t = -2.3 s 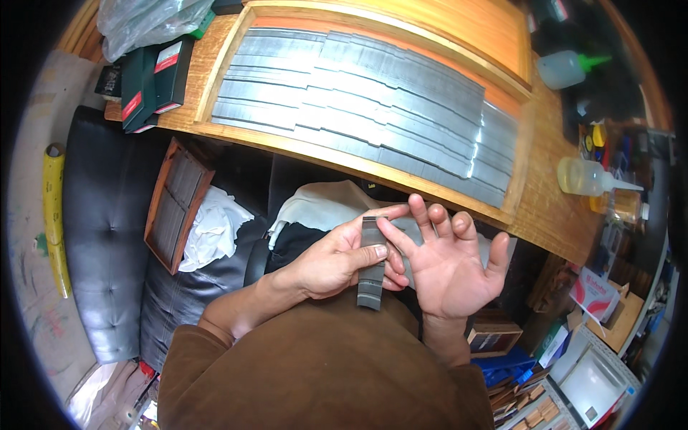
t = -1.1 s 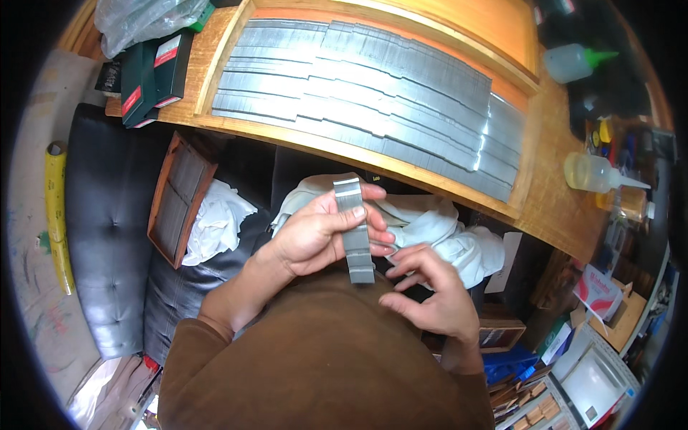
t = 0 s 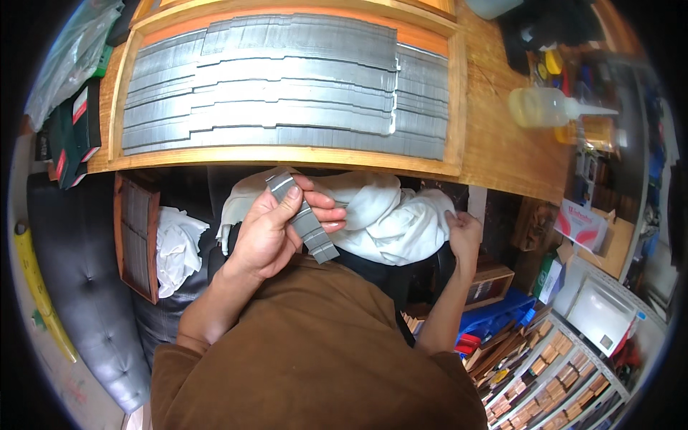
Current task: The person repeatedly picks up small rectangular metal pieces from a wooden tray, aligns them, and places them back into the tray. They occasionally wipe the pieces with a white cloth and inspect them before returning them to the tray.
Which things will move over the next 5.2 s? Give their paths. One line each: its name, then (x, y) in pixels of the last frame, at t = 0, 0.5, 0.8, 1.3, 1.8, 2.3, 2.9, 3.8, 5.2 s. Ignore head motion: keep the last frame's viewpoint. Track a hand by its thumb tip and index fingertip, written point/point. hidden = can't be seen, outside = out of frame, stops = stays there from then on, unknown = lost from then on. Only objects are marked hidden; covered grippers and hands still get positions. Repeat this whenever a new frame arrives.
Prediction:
stack of thin metal pieces: (302, 217) (297, 213) (294, 219) (292, 218) (291, 216) (299, 214) (300, 221) (325, 270) (336, 229)
white wiping cloth: (392, 220) (366, 216) (361, 222) (361, 222) (363, 223) (353, 229) (346, 242) (341, 226) (414, 233)
left hand: (290, 185)/(308, 185) (294, 197)/(307, 194) (300, 207)/(313, 207) (300, 205)/(312, 203) (300, 203)/(312, 201) (291, 194)/(302, 191) (294, 198)/(304, 196) (345, 259)/(359, 233) (345, 194)/(359, 192)
right hand: (449, 214)/(455, 216) (322, 243)/(333, 222) (313, 233)/(315, 218) (327, 242)/(324, 213) (327, 234)/(327, 211) (343, 209)/(325, 214) (336, 253)/(323, 245) (333, 229)/(322, 219) (340, 302)/(344, 282)

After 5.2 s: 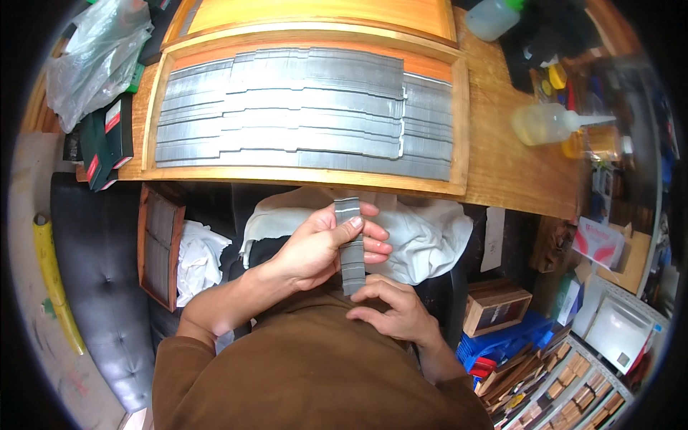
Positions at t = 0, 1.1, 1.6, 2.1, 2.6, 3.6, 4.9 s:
stack of thin metal pieces: (351, 246) (347, 232) (506, 244) (510, 205) (327, 241) (269, 238) (279, 241)
left hand: (360, 214)/(373, 212) (357, 219)/(357, 215) (485, 246)/(505, 236) (507, 222)/(499, 214) (339, 215)/(345, 219) (276, 243)/(282, 229) (281, 246)/(290, 236)
right hand: (353, 315)/(357, 297) (331, 285)/(328, 276) (484, 250)/(514, 220) (508, 206)/(519, 197) (334, 202)/(327, 201) (269, 243)/(262, 230) (278, 246)/(274, 233)

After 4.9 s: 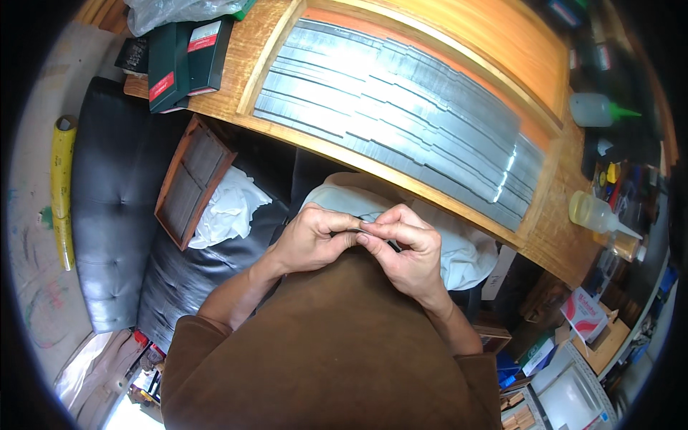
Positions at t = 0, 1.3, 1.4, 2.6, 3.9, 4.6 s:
stack of thin metal pieces: (359, 231) (357, 234) (357, 234) (364, 237) (397, 243) (433, 276)
left hand: (357, 235)/(369, 230) (355, 238)/(371, 230) (356, 238)/(371, 230) (364, 243)/(373, 233) (394, 240)/(415, 234) (424, 265)/(448, 257)
right hand: (360, 237)/(362, 225) (360, 241)/(364, 230) (360, 240)/(365, 230) (365, 243)/(372, 237) (582, 246)/(586, 246) (433, 272)/(447, 267)

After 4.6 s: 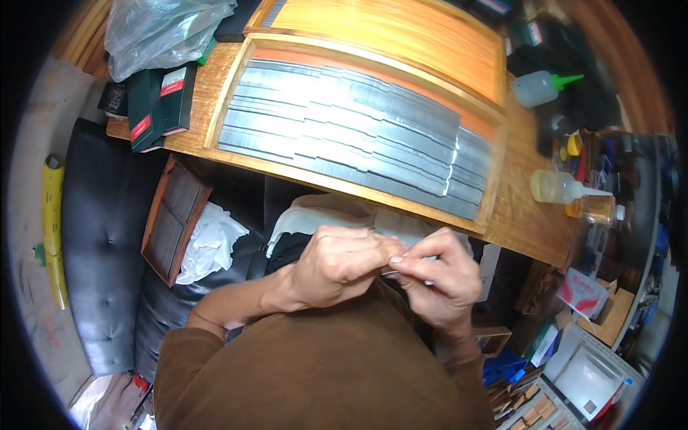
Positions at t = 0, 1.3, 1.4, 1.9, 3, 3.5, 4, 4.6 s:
stack of thin metal pieces: (389, 270) (352, 250) (351, 248) (322, 247) (335, 247) stops
left hand: (382, 262)/(401, 250) (369, 230)/(371, 235) (368, 230)/(370, 234) (330, 250)/(335, 239) (336, 251)/(344, 243) (332, 257)/(342, 249) (332, 257)/(341, 250) (338, 253)/(345, 248)
right hand: (390, 267)/(397, 257) (367, 217)/(360, 215) (365, 218)/(358, 215) (317, 250)/(320, 238) (330, 247)/(329, 234) (335, 257)/(332, 244) stops

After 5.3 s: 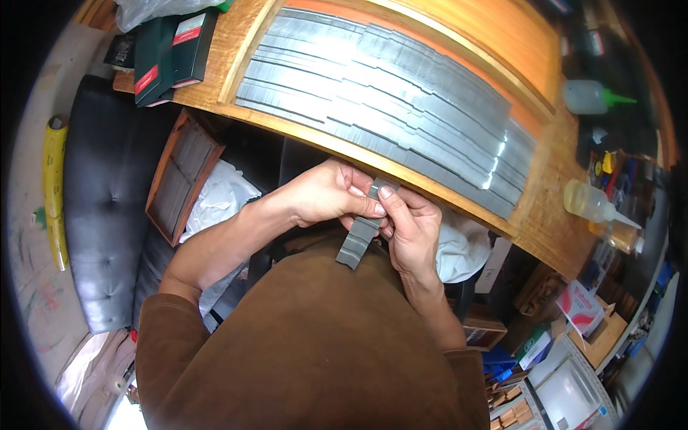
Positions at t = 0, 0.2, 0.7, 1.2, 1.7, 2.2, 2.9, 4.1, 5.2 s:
stack of thin metal pieces: (364, 226) (366, 212) (347, 222) (345, 226) (354, 231) (347, 230) stops
left hand: (384, 210)/(385, 209) (369, 213)/(367, 212) (348, 225)/(352, 227) (343, 227)/(343, 232) (352, 232)/(364, 226) (346, 233)/(360, 228) (345, 235)/(355, 223) stops
right hand: (385, 193)/(376, 196) (366, 212)/(368, 196) (340, 226)/(345, 215) (341, 228)/(346, 219) (375, 237)/(377, 205) (350, 235)/(352, 225) (344, 232)/(345, 221) (348, 233)/(346, 223) (355, 233)/(362, 227)

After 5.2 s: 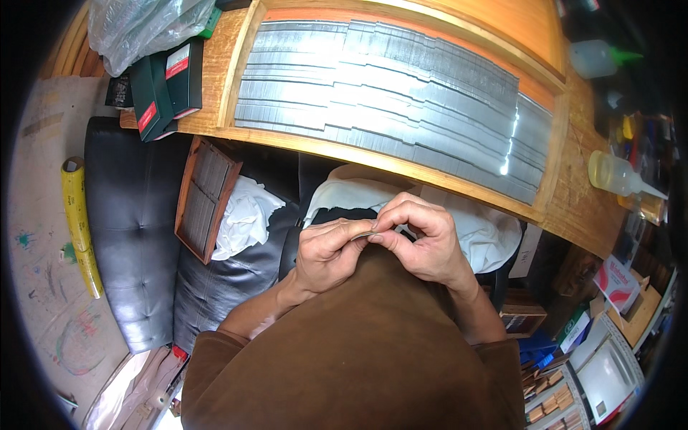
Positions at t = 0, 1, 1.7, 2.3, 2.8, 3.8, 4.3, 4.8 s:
stack of thin metal pieces: (365, 234) (366, 234) (376, 235) (387, 234) (394, 232) (376, 235) (374, 235) (390, 236)
left hand: (367, 235)/(375, 223) (370, 234)/(376, 222) (381, 235)/(386, 227) (389, 238)/(396, 225) (412, 209)/(415, 212) (374, 238)/(385, 233) (373, 238)/(384, 236) (389, 242)/(390, 237)
right hand: (375, 236)/(381, 229) (381, 231)/(384, 228) (528, 227)/(531, 226) (393, 236)/(394, 225) (415, 192)/(405, 190) (377, 240)/(379, 231) (372, 241)/(377, 230) (383, 234)/(387, 227)

